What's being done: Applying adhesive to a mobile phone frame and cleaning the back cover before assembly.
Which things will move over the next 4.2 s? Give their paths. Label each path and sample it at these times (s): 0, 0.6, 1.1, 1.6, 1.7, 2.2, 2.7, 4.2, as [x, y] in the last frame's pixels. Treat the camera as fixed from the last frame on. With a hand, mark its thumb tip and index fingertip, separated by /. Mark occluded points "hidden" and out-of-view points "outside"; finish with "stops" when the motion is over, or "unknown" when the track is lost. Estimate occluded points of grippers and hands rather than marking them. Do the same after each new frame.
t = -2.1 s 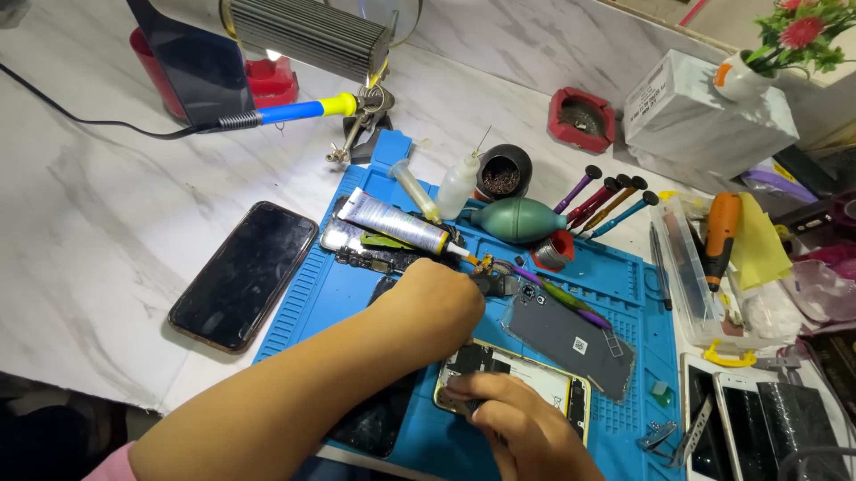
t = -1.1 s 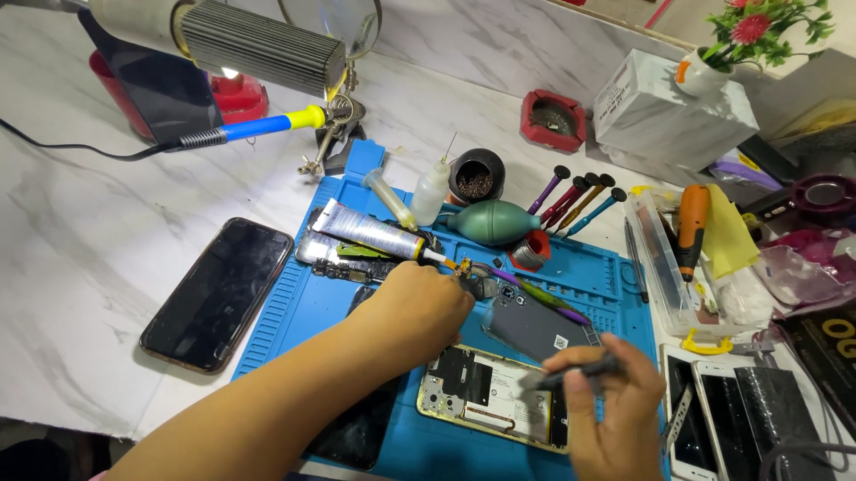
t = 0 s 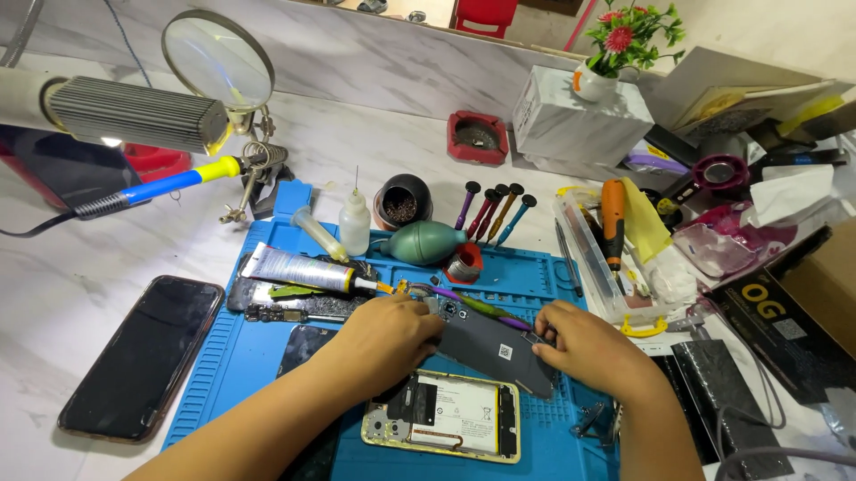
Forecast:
yellow phone back cover with dark inner side: [491, 347] [507, 357] [494, 330] [501, 299] [506, 295] [496, 270] [491, 262] [456, 243]
left hand: [432, 346]/[428, 340] [439, 352]/[450, 348] [433, 298]/[436, 296] [423, 278]/[427, 277] [431, 278]/[442, 269] [425, 286]/[422, 233] [426, 287]/[423, 230] [395, 258]/[397, 212]
right hand: [538, 349]/[542, 343] [531, 338]/[525, 332] [540, 346]/[526, 335] [550, 312]/[553, 298] [553, 307]/[560, 301] [569, 302]/[558, 297] [519, 298]/[525, 302] outside/[483, 385]

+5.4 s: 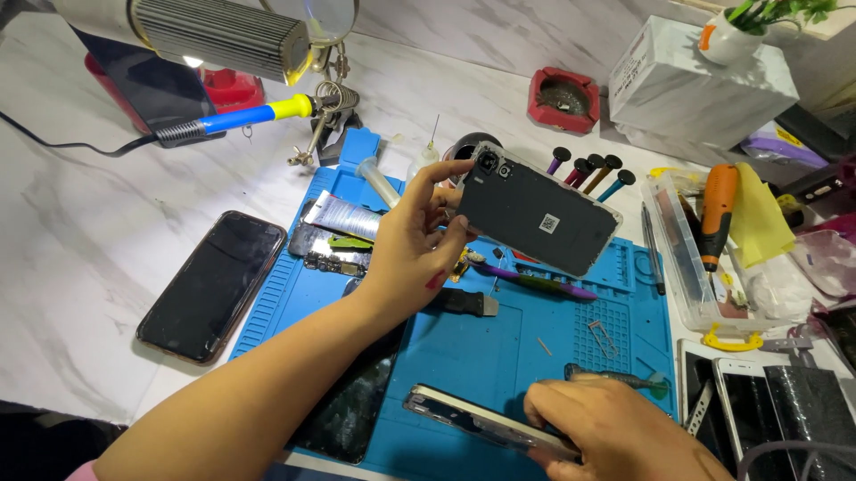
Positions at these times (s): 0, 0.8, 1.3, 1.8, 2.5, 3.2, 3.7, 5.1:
yellow phone back cover with dark inner side: [536, 214] [534, 206] [530, 209] [537, 208] [533, 199] [473, 290] [497, 310] [513, 276]
open phone frame with exposed battery: [492, 424] [571, 430] [601, 302] [730, 257] [741, 263] [674, 304] [633, 339] [626, 328]
left hand: [460, 221]/[471, 168] [457, 213]/[467, 160] [460, 218]/[470, 164] [460, 214]/[468, 166] [454, 210]/[459, 158] [454, 202]/[484, 194] [479, 227]/[508, 217] [535, 314]/[528, 216]
right hand: [541, 455]/[551, 435] [606, 367]/[577, 368] [616, 315]/[594, 270] [711, 283]/[694, 255] [701, 291]/[703, 241] [703, 301]/[615, 243] [639, 336]/[562, 292] [575, 357]/[628, 240]

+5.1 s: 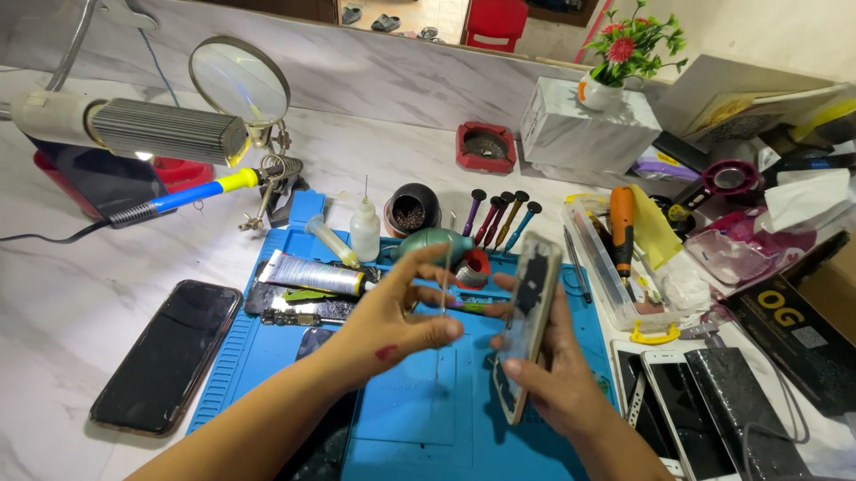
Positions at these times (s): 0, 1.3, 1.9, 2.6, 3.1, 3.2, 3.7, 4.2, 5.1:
yellow phone back cover with dark inner side: [444, 301] [434, 249] [502, 350] [507, 352] [522, 379] [500, 420] [459, 435] [458, 419] [454, 420]
open phone frame with exposed battery: [527, 327] [623, 312] [555, 348] [544, 347] [525, 380] [499, 426] [458, 440] [459, 424] [453, 422]
silver glue tube with yellow collar: [316, 275] [316, 275] [316, 275] [316, 275] [316, 275] [316, 275] [316, 275] [345, 281] [410, 268]
left hand: [459, 329]/[453, 250] [448, 313]/[420, 216] [501, 418]/[502, 300] [496, 434]/[495, 294] [458, 312]/[461, 296] [449, 301]/[448, 292] [365, 236]/[363, 227] [353, 319]/[369, 272] [389, 285]/[424, 265]
right hand: [503, 362]/[535, 259] [627, 330]/[617, 259] [505, 401]/[506, 316] [470, 393]/[474, 405] [517, 351]/[499, 309] [483, 409]/[456, 363] outside/[421, 406] [485, 463]/[436, 394] [488, 375]/[481, 320]

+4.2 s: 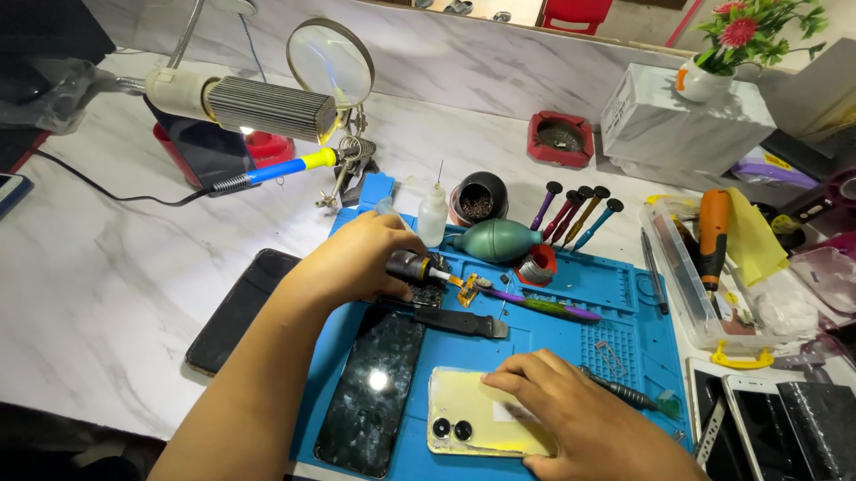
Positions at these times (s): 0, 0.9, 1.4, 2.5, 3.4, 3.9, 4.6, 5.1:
yellow phone back cover with dark inner side: [500, 414] [495, 415] [495, 415] [464, 306] [455, 304] stops
white B-7000 glue tube: hidden hidden hidden hidden [505, 277] [583, 334] [611, 333] [611, 339]
small white glue cap: hidden hidden hidden hidden hidden [532, 340] [562, 344] [564, 347]
silver glue tube with yellow collar: [401, 263] [459, 256] [410, 243] [371, 250] stops
dark smartphone with working display: [207, 154] [207, 154] [207, 154] [207, 154] [207, 154] [207, 154] [179, 125] [177, 126]
left hand: [404, 302]/[423, 258] [444, 272]/[481, 255] [408, 258]/[422, 232] [452, 303]/[479, 277] [515, 319]/[520, 311] [429, 321]/[437, 268] [238, 128]/[137, 82] [235, 126]/[161, 88]
right hand: [525, 463]/[480, 385] [537, 374]/[535, 317] [698, 292]/[705, 279] [734, 285]/[729, 278] [496, 372]/[510, 353] [574, 338]/[576, 340] [599, 336]/[604, 333] [598, 343]/[602, 340]

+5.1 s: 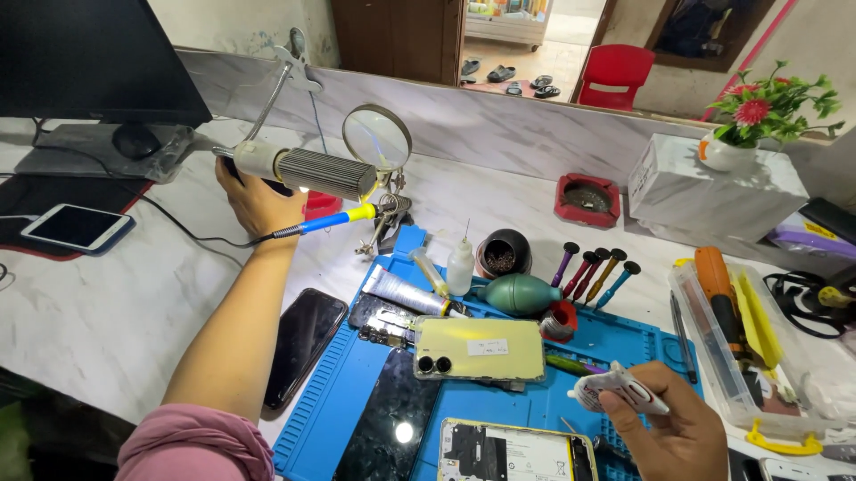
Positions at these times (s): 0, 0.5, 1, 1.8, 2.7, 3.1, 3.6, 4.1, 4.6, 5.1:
white B-7000 glue tube: [618, 390] [617, 391] [616, 387] [615, 385] [616, 386] [617, 385] [616, 384] [601, 391] [589, 424] [575, 398]
small white glue cap: [572, 394] [573, 394] [571, 392] [571, 387] [573, 389] [573, 389] [560, 381] [547, 393] [532, 423] [515, 388]
dark smartphone with working display: [254, 180] [266, 193] [264, 197] stops
left hand: [298, 181]/[247, 152] [299, 200]/[226, 159] [271, 239]/[204, 186] [266, 220]/[244, 183] [283, 219]/[256, 176] [283, 223]/[251, 179] [331, 316]/[296, 323] [546, 412]/[534, 399] [528, 416]/[517, 447] [528, 413]/[530, 387]
right hand: [605, 393]/[610, 391] [603, 393]/[609, 391] [603, 388]/[609, 386] [604, 386]/[610, 384] [605, 385]/[609, 387] [605, 386]/[611, 388] [610, 385]/[624, 374] [592, 404]/[603, 386] [592, 425]/[603, 424] [557, 403]/[550, 393]

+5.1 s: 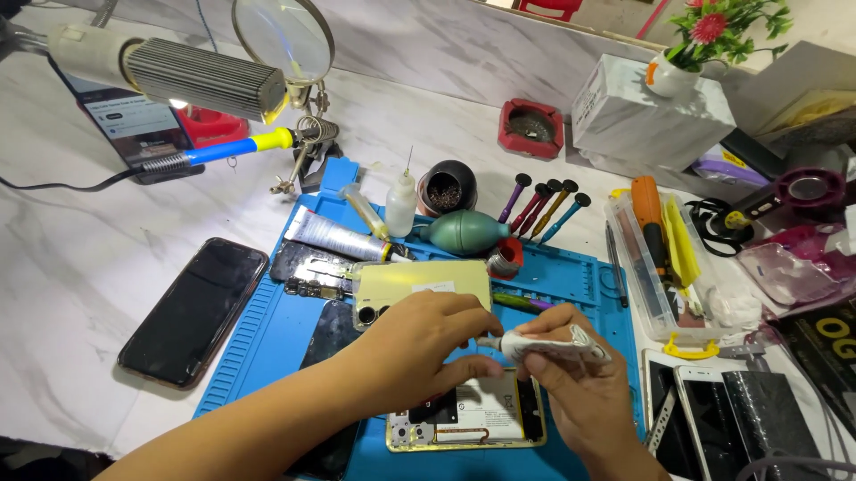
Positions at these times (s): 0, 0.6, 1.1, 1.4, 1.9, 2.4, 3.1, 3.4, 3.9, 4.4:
white B-7000 glue tube: [551, 347] [561, 382] [552, 373] [560, 362] [568, 426] [575, 385] [596, 385] [606, 388] [659, 345] [522, 348]
small white glue cap: [487, 342] [504, 374] [482, 363] [502, 361] [498, 417] [498, 364] [519, 374] [523, 394] [480, 318] hidden
left hand: [504, 369]/[501, 338] [499, 372]/[494, 393] [504, 401]/[511, 343] [509, 370]/[501, 363] [494, 410]/[488, 447] [518, 408]/[529, 338] [509, 376]/[513, 373] [513, 389]/[505, 417] [474, 324]/[475, 338] [452, 297]/[433, 303]
right hand: [530, 353]/[522, 343] [543, 386]/[547, 378] [525, 368]/[542, 381] [540, 359]/[552, 371] [550, 434]/[551, 416] [548, 370]/[561, 378] [575, 373]/[600, 401] [611, 392]/[607, 393] [651, 336]/[624, 375] [502, 345]/[493, 335]

